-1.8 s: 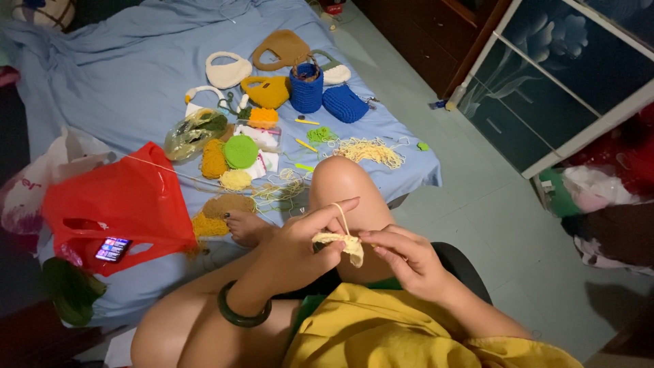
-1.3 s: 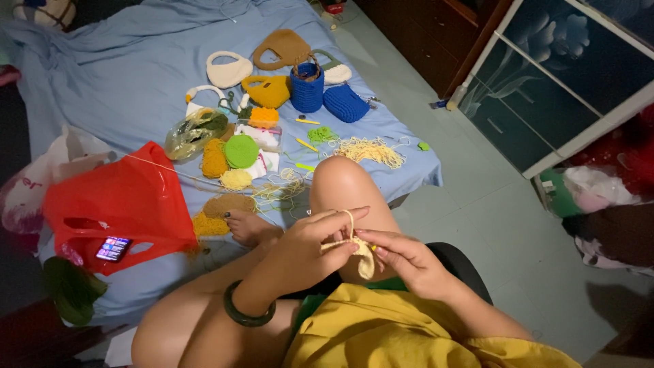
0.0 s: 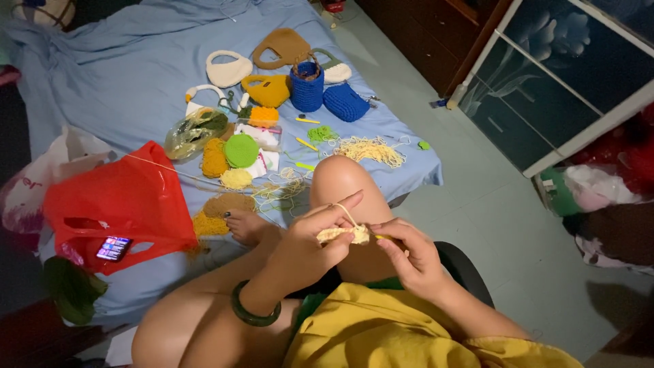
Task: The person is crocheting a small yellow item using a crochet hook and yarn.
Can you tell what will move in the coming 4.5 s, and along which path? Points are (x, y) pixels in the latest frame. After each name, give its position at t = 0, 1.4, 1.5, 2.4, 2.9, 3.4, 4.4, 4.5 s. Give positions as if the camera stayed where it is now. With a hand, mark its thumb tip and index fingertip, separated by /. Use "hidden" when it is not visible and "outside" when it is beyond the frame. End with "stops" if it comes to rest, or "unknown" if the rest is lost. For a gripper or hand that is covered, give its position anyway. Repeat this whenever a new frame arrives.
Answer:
left hand: (351, 238)/(360, 198) (346, 240)/(364, 214) (343, 238)/(361, 212) (371, 236)/(379, 201) (353, 236)/(360, 196) (350, 232)/(354, 195) (371, 244)/(378, 225) (369, 239)/(375, 202)

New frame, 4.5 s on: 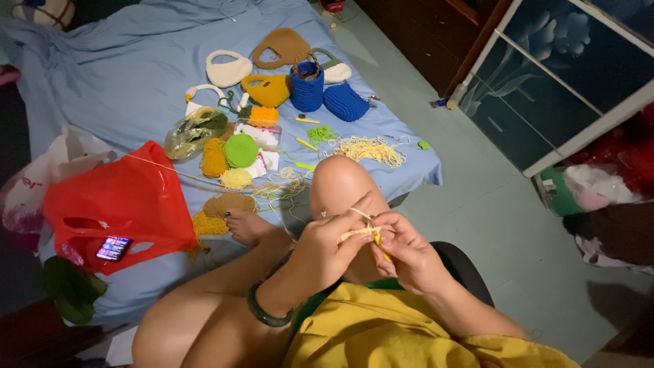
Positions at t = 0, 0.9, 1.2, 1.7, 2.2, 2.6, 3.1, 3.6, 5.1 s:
small pale yellow crochet piece: (360, 233) (345, 244) (351, 245) (356, 243) (340, 209) (339, 209) (341, 201) (343, 195) (339, 195)
yellow-handled crochet hook: (378, 240) (382, 239) (377, 245) (378, 246) (369, 213) stops
left hand: (368, 239)/(374, 202) (348, 243)/(367, 212) (352, 247)/(369, 217) (352, 233)/(358, 205) (321, 201)/(319, 182) (314, 193)/(309, 174) (306, 241)/(300, 236) (312, 259)/(298, 241) (322, 195)/(309, 159)
right hand: (382, 240)/(375, 221) (381, 244)/(380, 222) (384, 247)/(371, 231) (367, 253)/(361, 260) (357, 224)/(362, 217) (356, 227)/(367, 221) (358, 225)/(368, 217) (356, 222)/(365, 214) (354, 220)/(367, 215)

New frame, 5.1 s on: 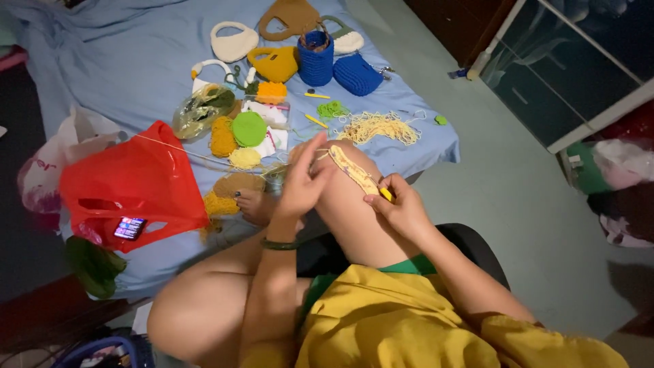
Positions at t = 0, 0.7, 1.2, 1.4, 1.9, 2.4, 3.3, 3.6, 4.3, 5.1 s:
small pale yellow crochet piece: (354, 171) (365, 175) (363, 176) (362, 177) (367, 180) (354, 179) (354, 188) (356, 189) (370, 183) (397, 173)
yellow-handled crochet hook: (384, 191) (395, 188) (390, 188) (391, 188) (391, 193) (397, 187) (389, 198) (392, 197) (399, 194) (431, 180)
left hand: (336, 170)/(323, 132) (339, 171)/(341, 174) (349, 177)/(340, 175) (352, 177)/(347, 165) (349, 190)/(362, 180) (354, 183)/(353, 174) (351, 185)/(342, 166) (366, 198)/(354, 162) (370, 198)/(379, 164) (387, 196)/(377, 161)
right hand: (368, 197)/(382, 192) (396, 185)/(401, 186) (395, 187)/(393, 186) (396, 186)/(392, 186) (399, 192)/(390, 184) (393, 194)/(396, 183) (390, 202)/(383, 199) (391, 200)/(385, 194) (406, 205)/(399, 196) (407, 161)/(388, 167)

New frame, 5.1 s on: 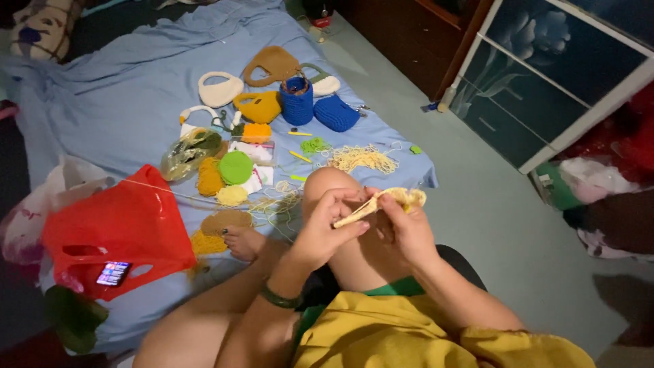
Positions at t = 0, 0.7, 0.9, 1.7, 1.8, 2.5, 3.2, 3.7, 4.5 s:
small pale yellow crochet piece: (376, 203) (426, 181) (428, 183) (452, 176) (418, 186) (367, 215) (375, 208) (381, 209) (359, 225)
yellow-handled crochet hook: (408, 208) (442, 203) (445, 203) (471, 193) (439, 198) (387, 218) (407, 210) (414, 210) (388, 225)
left hand: (368, 227)/(356, 194) (134, 203)/(141, 207) (68, 230)/(82, 223) (61, 230)/(73, 234) (144, 207)/(138, 209) (353, 234)/(355, 226) (264, 206)/(272, 213) (89, 237)/(96, 239) (245, 210)/(220, 181)
right hand: (383, 192)/(367, 199) (435, 176)/(422, 182) (439, 175)/(434, 187) (460, 169)/(448, 175) (416, 187)/(413, 193) (354, 228)/(364, 226) (384, 198)/(391, 206) (391, 202)/(397, 211) (368, 222)/(370, 224)

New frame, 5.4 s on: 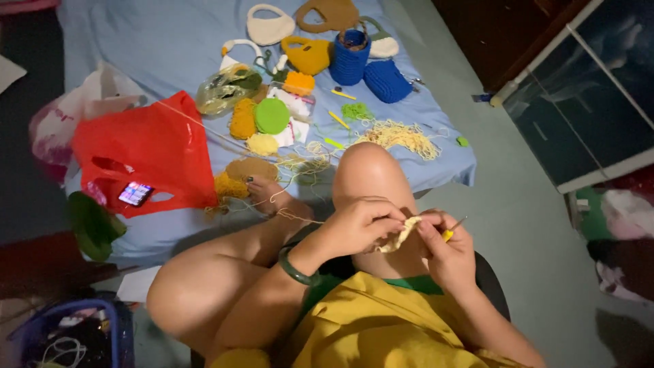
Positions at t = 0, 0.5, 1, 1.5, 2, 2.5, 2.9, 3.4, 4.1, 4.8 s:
small pale yellow crochet piece: (402, 233) (380, 236) (380, 236) (380, 232) (379, 222) (375, 226) (381, 238) (374, 233) (369, 230) (350, 241)
yellow-handled crochet hook: (448, 234) (433, 227) (431, 229) (433, 229) (417, 234) (412, 234) (423, 232) (416, 238) (417, 239) (383, 235)
left hand: (402, 222)/(404, 225) (343, 205)/(351, 207) (330, 206)/(338, 205) (327, 209)/(338, 193) (388, 236)/(375, 233) (371, 234)/(348, 242) (368, 240)/(370, 236) (391, 241)/(390, 209) (385, 237)/(382, 200) (361, 220)/(358, 182)
right hand: (420, 223)/(417, 223) (404, 220)/(402, 221) (404, 223)/(400, 221) (405, 221)/(401, 218) (391, 228)/(388, 226) (384, 232)/(384, 230) (393, 236)/(393, 233) (387, 234)/(387, 233) (386, 235)/(389, 236) (388, 241)/(381, 205)

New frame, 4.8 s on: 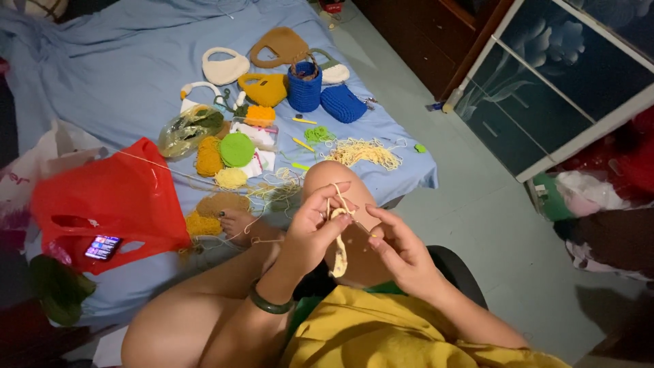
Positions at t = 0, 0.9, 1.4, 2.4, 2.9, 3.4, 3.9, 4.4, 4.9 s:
small pale yellow crochet piece: (339, 241) (338, 253) (340, 245) (345, 230) (349, 232) (351, 231) (350, 228) (353, 234) (355, 237)
left hand: (349, 220)/(346, 184) (354, 220)/(356, 197) (359, 230)/(358, 195) (352, 235)/(357, 200) (361, 237)/(365, 202) (357, 232)/(361, 203) (357, 230)/(351, 195) (355, 231)/(361, 224) (358, 230)/(361, 225)
right hand: (376, 240)/(369, 206) (375, 247)/(358, 222) (380, 240)/(363, 216) (385, 242)/(370, 232) (389, 242)/(372, 230) (386, 240)/(370, 226) (384, 242)/(369, 226) stops

